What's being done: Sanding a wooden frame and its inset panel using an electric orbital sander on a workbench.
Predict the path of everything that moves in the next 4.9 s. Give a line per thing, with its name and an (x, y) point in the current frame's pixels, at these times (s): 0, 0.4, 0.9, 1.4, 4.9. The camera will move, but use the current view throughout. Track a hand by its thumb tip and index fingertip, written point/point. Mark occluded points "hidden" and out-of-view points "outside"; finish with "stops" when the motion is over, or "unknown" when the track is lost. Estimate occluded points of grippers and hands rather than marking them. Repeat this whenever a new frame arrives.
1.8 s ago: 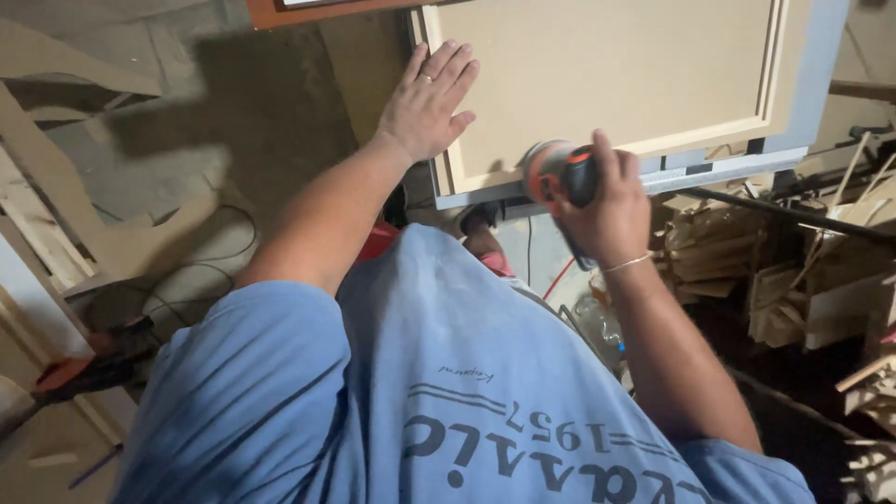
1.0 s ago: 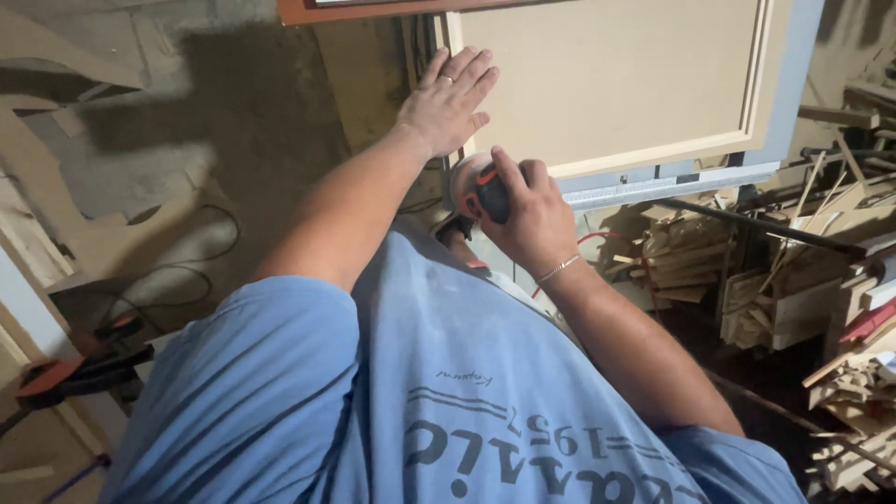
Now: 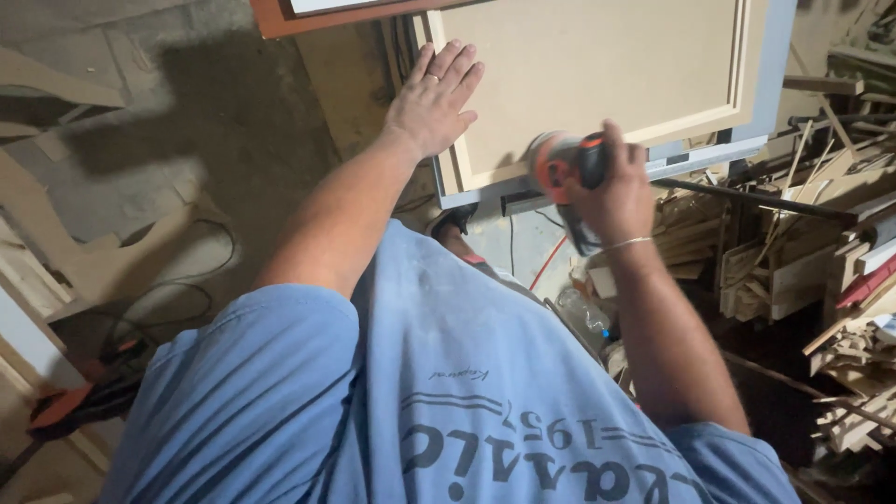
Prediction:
orange and black orbital sander: (570, 171) (610, 167) (492, 193) (605, 159) (561, 154)
light wooden rectangular frame: (588, 70) (590, 74) (595, 71) (613, 65) (579, 19)
right hand: (569, 182)/(605, 124) (615, 170)/(662, 117) (492, 233)/(498, 169) (596, 175)/(632, 121) (558, 165)/(606, 110)

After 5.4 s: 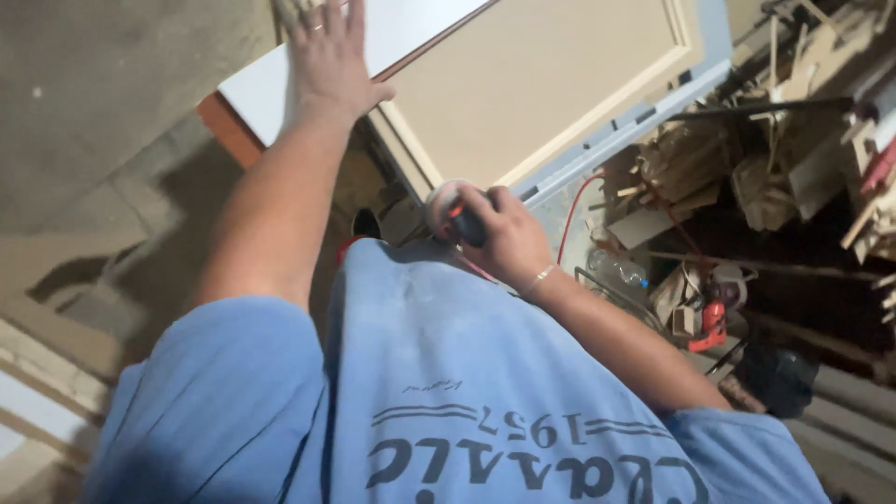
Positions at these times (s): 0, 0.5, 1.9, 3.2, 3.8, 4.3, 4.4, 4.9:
orange and black orbital sander: (459, 217) (510, 189) (515, 184) (599, 136) (720, 42) (750, 36) (749, 37) (746, 17)
light wooden rectangular frame: (518, 63) (518, 63) (518, 63) (571, 31) (561, 25) (555, 17) (546, 16) (544, 23)
left hand: (395, 94)/outside (392, 90)/outside (396, 90)/outside (535, 197)/(524, 150) (542, 194)/(530, 150) (546, 175)/(534, 157) (542, 175)/(531, 160) (548, 168)/(536, 159)
right hand: (463, 241)/(459, 195) (503, 212)/(522, 161) (513, 203)/(535, 151) (625, 160)/(636, 92) (737, 49)/outside (780, 27)/outside (776, 30)/outside (774, 21)/outside

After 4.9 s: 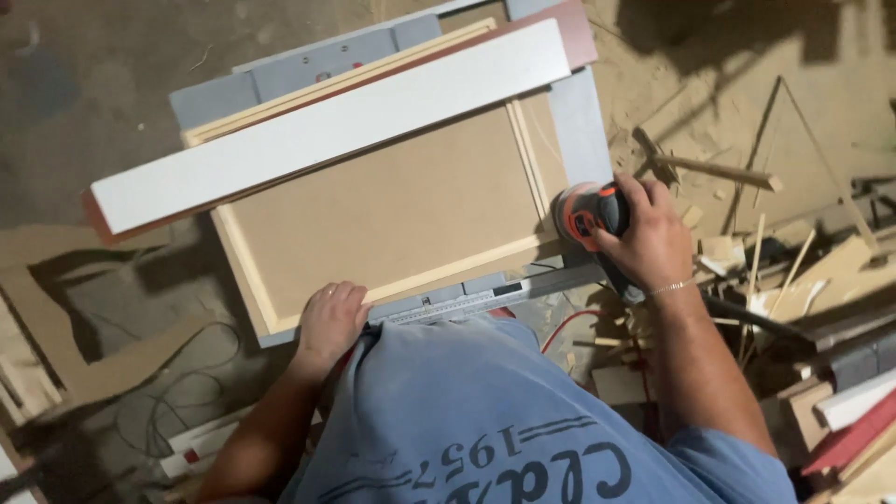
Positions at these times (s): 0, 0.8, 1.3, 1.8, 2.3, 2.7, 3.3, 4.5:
orange and black orbital sander: (594, 220) (405, 233) (391, 228) (394, 227) (389, 260) stops
light wooden rectangular frame: (375, 176) (383, 183) (383, 183) (383, 183) (398, 177) (375, 197) (416, 185) (390, 178)
long white and red-brown board stack: (339, 126) (347, 128) (260, 161) (195, 264) (176, 348) (200, 324) (254, 332) (260, 261)
left hand: (370, 304)/(361, 291) (350, 169)/(341, 89) (288, 196)/(250, 109) (231, 391)/(141, 367) (243, 442)/(167, 447) (230, 435)/(151, 431) (243, 443)/(175, 410) (265, 376)/(193, 333)
right hand: (596, 236)/(618, 177) (404, 263)/(388, 210) (389, 251)/(375, 200) (393, 253)/(396, 199) (502, 275)/(506, 259) (440, 343)/(431, 328) (413, 320)/(416, 314) (438, 275)/(439, 273)

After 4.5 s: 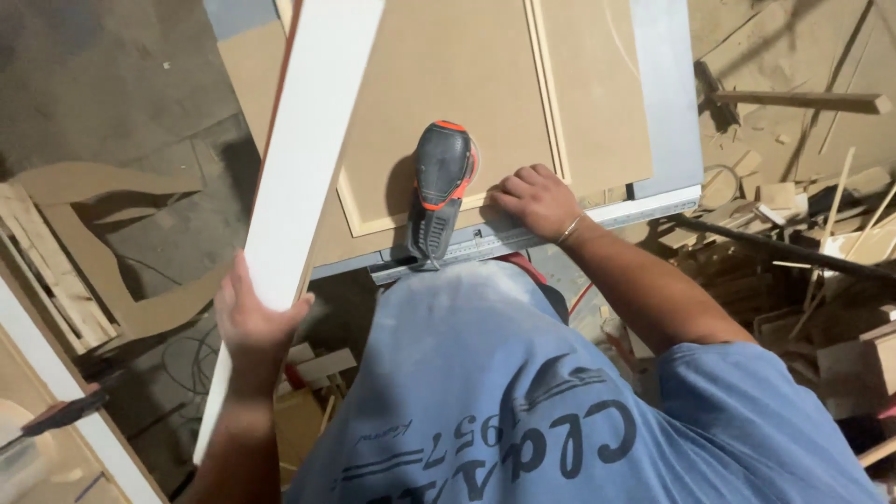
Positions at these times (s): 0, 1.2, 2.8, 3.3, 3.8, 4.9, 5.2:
orange and black orbital sander: (441, 179) (431, 164) (539, 281) (488, 206) (433, 210) (510, 192) (470, 199)
light wooden rectangular frame: (441, 91) (437, 151) (437, 151) (437, 151) (434, 146) (423, 154) (421, 155)
long white and red-brown board stack: (297, 196) hidden hidden (189, 108) stops
right hand: (494, 198)/(495, 196) (407, 169)/(413, 106) (537, 303)/(565, 266) (468, 213)/(479, 159) (410, 219)/(412, 163) (494, 188)/(516, 134) (449, 198)/(464, 145)

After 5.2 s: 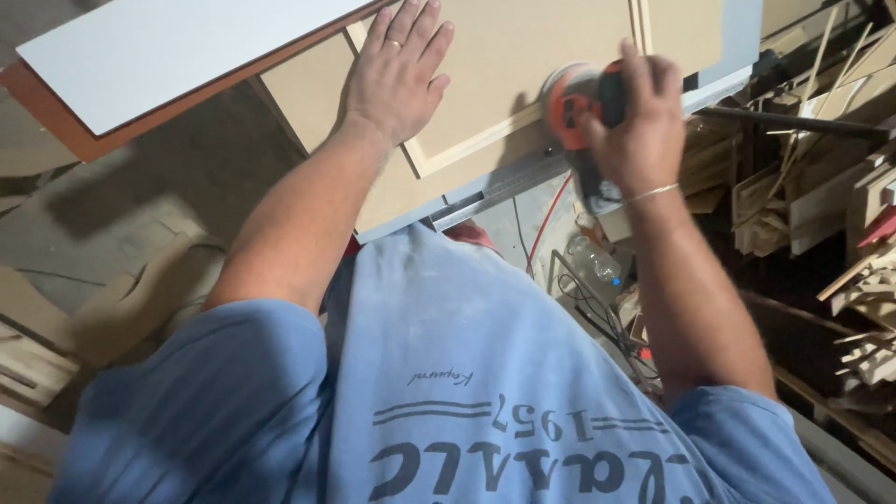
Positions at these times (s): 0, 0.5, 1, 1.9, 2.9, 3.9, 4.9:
orange and black orbital sander: (585, 112) (453, 165) (600, 102) (478, 161) (573, 122) (565, 131) (530, 139)
light wooden rectangular frame: (501, 64) (492, 53) (484, 53) (486, 53) (455, 32) (477, 61) (463, 42)
left hand: (450, 78)/(452, 21) (444, 80)/(448, 20) (447, 84)/(446, 20) (446, 81)/(446, 22) (442, 95)/(441, 28) stops
right hand: (584, 115)/(625, 45) (456, 214)/(430, 155) (593, 113)/(635, 40) (469, 195)/(466, 141) (558, 140)/(594, 82) (551, 144)/(583, 87) (509, 154)/(532, 107)

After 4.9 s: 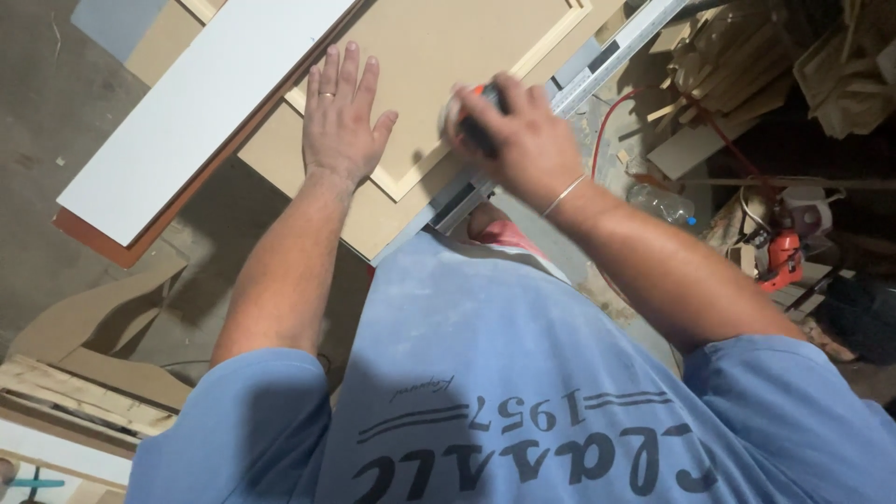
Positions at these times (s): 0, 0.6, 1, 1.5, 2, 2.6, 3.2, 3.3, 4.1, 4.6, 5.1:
orange and black orbital sander: (473, 122) (600, 37) (503, 99) (397, 195) (471, 130) outside outside outside outside outside outside
light wooden rectangular frame: (399, 56) (423, 67) (424, 67) (412, 51) (377, 6) outside outside outside outside outside outside
left hand: (397, 111)/(374, 55) (397, 112)/(375, 58) (396, 109)/(375, 56) (395, 112)/(373, 56) (399, 113)/(376, 56) (403, 118)/(379, 62) (401, 117)/(378, 64) (403, 116)/(381, 62) (405, 83)/(381, 33) (377, 30)/outside outside
right hand: (460, 143)/(461, 91) (602, 13)/outside (495, 113)/(503, 45) (384, 246)/(357, 217) (467, 172)/(449, 101) (602, 19)/outside outside outside outside outside outside

